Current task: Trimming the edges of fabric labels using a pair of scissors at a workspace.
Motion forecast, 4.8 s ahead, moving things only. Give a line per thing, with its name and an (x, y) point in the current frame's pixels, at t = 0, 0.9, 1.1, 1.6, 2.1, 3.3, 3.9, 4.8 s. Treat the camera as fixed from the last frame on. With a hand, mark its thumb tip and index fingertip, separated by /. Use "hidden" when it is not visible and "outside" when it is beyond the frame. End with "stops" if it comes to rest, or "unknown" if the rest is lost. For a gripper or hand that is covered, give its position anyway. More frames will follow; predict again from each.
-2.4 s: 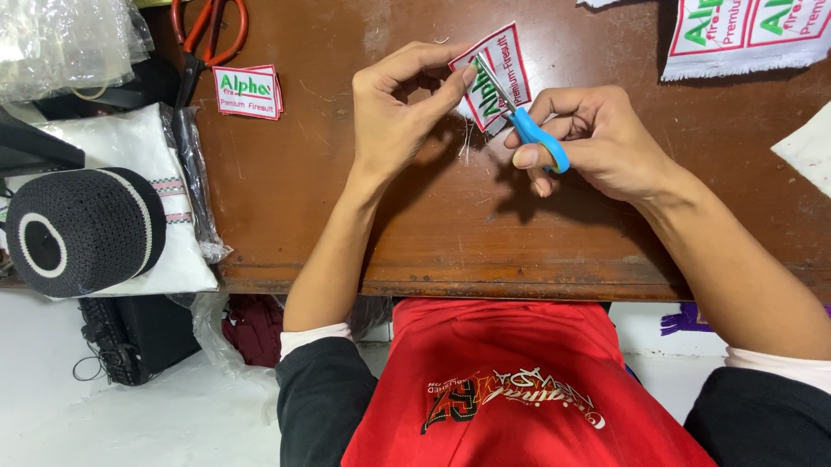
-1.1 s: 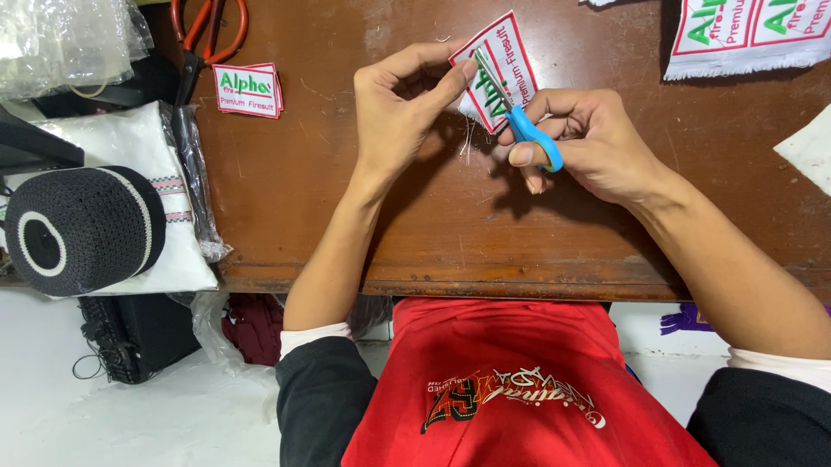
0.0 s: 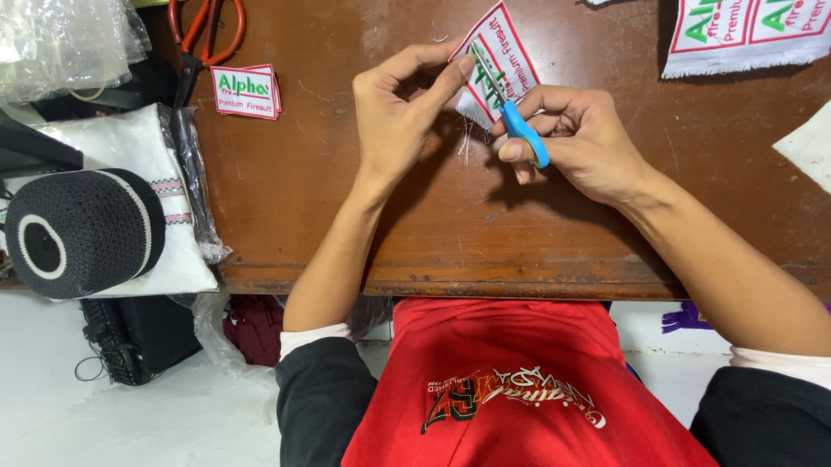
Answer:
white Alpha fabric label with red border: (495, 67) (507, 64) (517, 58) (526, 56) (470, 42) (435, 39) stops
small blue-handled scissors: (512, 114) (542, 93) (590, 55) (613, 27) (578, 59) (517, 125) stops
left hand: (467, 63)/(466, 46) (466, 67)/(466, 51) (469, 72)/(467, 56) (501, 117)/(475, 100) (460, 67)/(440, 49) (455, 67)/(445, 35) (459, 70)/(445, 39) (454, 64)/(442, 32)
right hand: (503, 155)/(504, 135) (514, 140)/(539, 97) (540, 85)/(597, 47) (555, 67)/(621, 20) (546, 108)/(574, 75) (526, 164)/(519, 151) (526, 161)/(519, 149) (519, 165)/(520, 148)

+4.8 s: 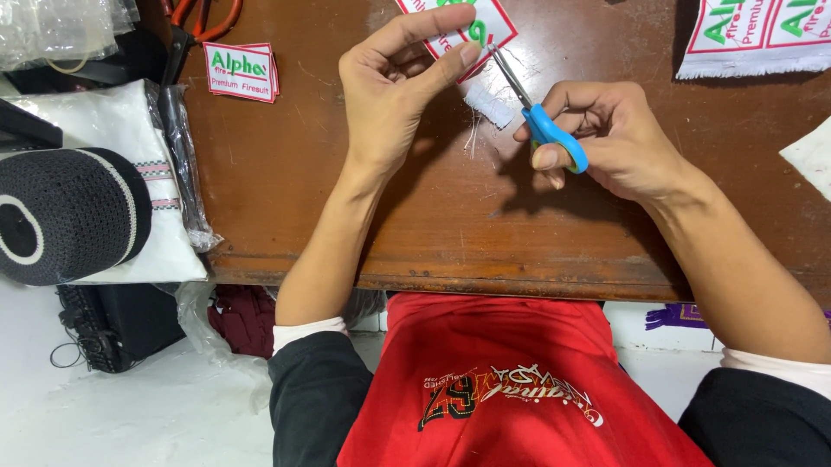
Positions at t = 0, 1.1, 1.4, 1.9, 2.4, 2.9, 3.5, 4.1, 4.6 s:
small blue-handled scissors: (536, 117) (528, 116) (526, 114) (523, 113) (523, 112) (524, 111) (524, 112) (524, 113) (516, 109)
right hand: (537, 162)/(537, 144) (522, 169)/(528, 140) (518, 166)/(524, 133) (517, 165)/(518, 128) (522, 158)/(522, 133) (520, 159)/(523, 133) (519, 162)/(520, 132) (516, 165)/(519, 131) (504, 162)/(517, 122)

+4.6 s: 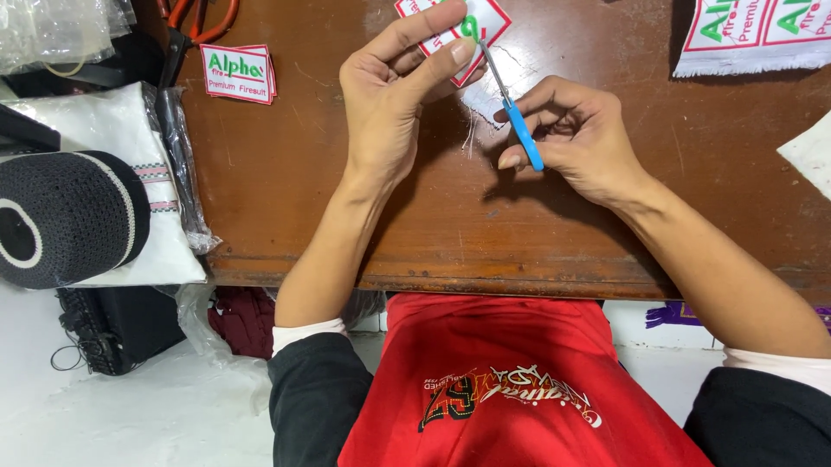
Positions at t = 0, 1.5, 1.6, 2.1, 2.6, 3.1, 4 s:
right hand: (501, 162)/(513, 122) (513, 168)/(528, 133) (515, 170)/(528, 133) (510, 165)/(513, 128) (506, 164)/(512, 126) (513, 164)/(519, 131) (517, 168)/(525, 135)

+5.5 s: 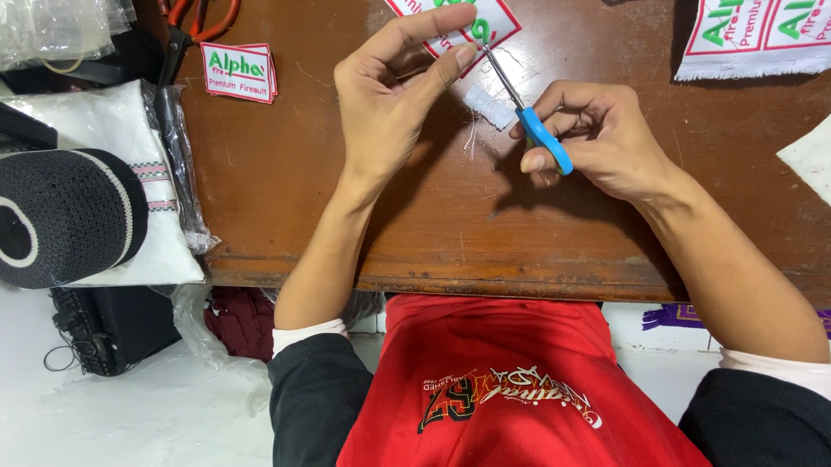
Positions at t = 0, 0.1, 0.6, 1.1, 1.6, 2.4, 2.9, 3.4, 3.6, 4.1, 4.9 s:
white Alpha fabric label with red border: (454, 18) (454, 18) (454, 18) (471, 33) (465, 23) (529, 35) (528, 40) (514, 63) (507, 99) (497, 88) (469, 53)
small blue-handled scissors: (528, 117) (528, 117) (529, 117) (531, 115) (581, 60) (608, 57) (602, 61) (590, 67) (585, 64) (601, 43) (535, 115)
left hand: (474, 54)/(465, 16) (473, 54)/(466, 17) (474, 54)/(465, 15) (490, 68)/(484, 28) (484, 58)/(477, 18) (540, 99)/(538, 75) (529, 96)/(527, 82) (515, 109)/(524, 96) (525, 124)/(526, 114) (511, 89)/(511, 83) (480, 46)/(478, 41)
right hand: (524, 167)/(536, 141) (525, 168)/(535, 142) (526, 168)/(535, 142) (524, 169)/(534, 135) (536, 104)/(574, 76) (557, 79)/(618, 49) (554, 77)/(611, 52) (546, 92)/(598, 58) (540, 97)/(591, 61) (552, 86)/(600, 52) (533, 154)/(532, 145)

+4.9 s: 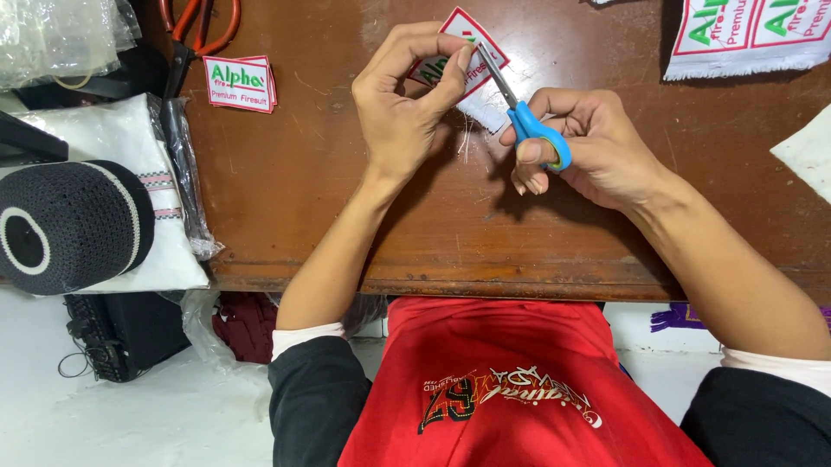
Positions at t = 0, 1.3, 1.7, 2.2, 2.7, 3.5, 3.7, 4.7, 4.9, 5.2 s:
white Alpha fabric label with red border: (454, 58) (459, 57) (501, 86) (510, 95) (509, 101) (478, 79) (479, 78) (475, 78) (473, 76) (506, 98)
small blue-handled scissors: (522, 117) (536, 115) (588, 59) (568, 80) (572, 74) (520, 121) (523, 120) (517, 126) (534, 118) (580, 62)
left hand: (465, 52)/(463, 47) (462, 48)/(462, 39) (505, 83)/(504, 63) (517, 92)/(514, 77) (510, 89)/(508, 75) (472, 61)/(467, 49) (471, 60)/(466, 48) (467, 59)/(465, 48) (462, 57)/(460, 44) (495, 80)/(494, 64)
right hand: (521, 155)/(520, 146) (530, 162)/(530, 144) (530, 103)/(591, 58) (537, 96)/(580, 61) (529, 96)/(583, 58) (513, 166)/(525, 153) (517, 164)/(523, 152) (509, 171)/(518, 159) (514, 165)/(524, 145) (526, 105)/(582, 73)

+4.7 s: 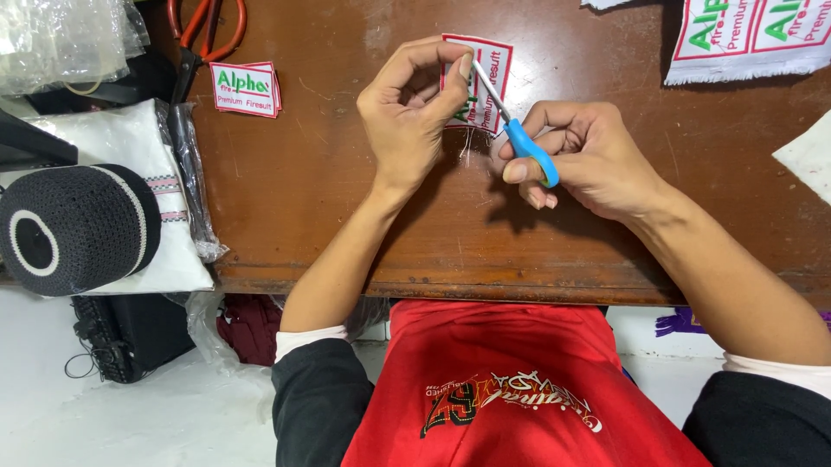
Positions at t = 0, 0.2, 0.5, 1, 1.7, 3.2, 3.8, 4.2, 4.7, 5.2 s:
white Alpha fabric label with red border: (474, 84) (473, 82) (505, 104) (541, 73) (498, 93) (479, 81) (476, 63) (477, 70) (457, 55) (480, 75)
small blue-handled scissors: (515, 131) (532, 123) (578, 68) (619, 36) (574, 67) (532, 126) (537, 111) (544, 115) (585, 107) (544, 129)
left hand: (466, 65)/(464, 55) (461, 63)/(459, 51) (494, 86)/(493, 70) (472, 101)/(477, 78) (492, 84)/(489, 65) (469, 66)/(473, 60) (451, 55)/(461, 21) (447, 49)/(464, 11) (478, 63)/outside (485, 78)/(483, 53)
right hand: (508, 175)/(517, 164) (513, 169)/(523, 150) (525, 110)/(580, 79) (556, 66)/(620, 41) (529, 113)/(583, 82) (530, 172)/(526, 152) (528, 171)/(540, 135) (531, 160)/(568, 126) (557, 148)/(581, 113) (544, 178)/(532, 149)

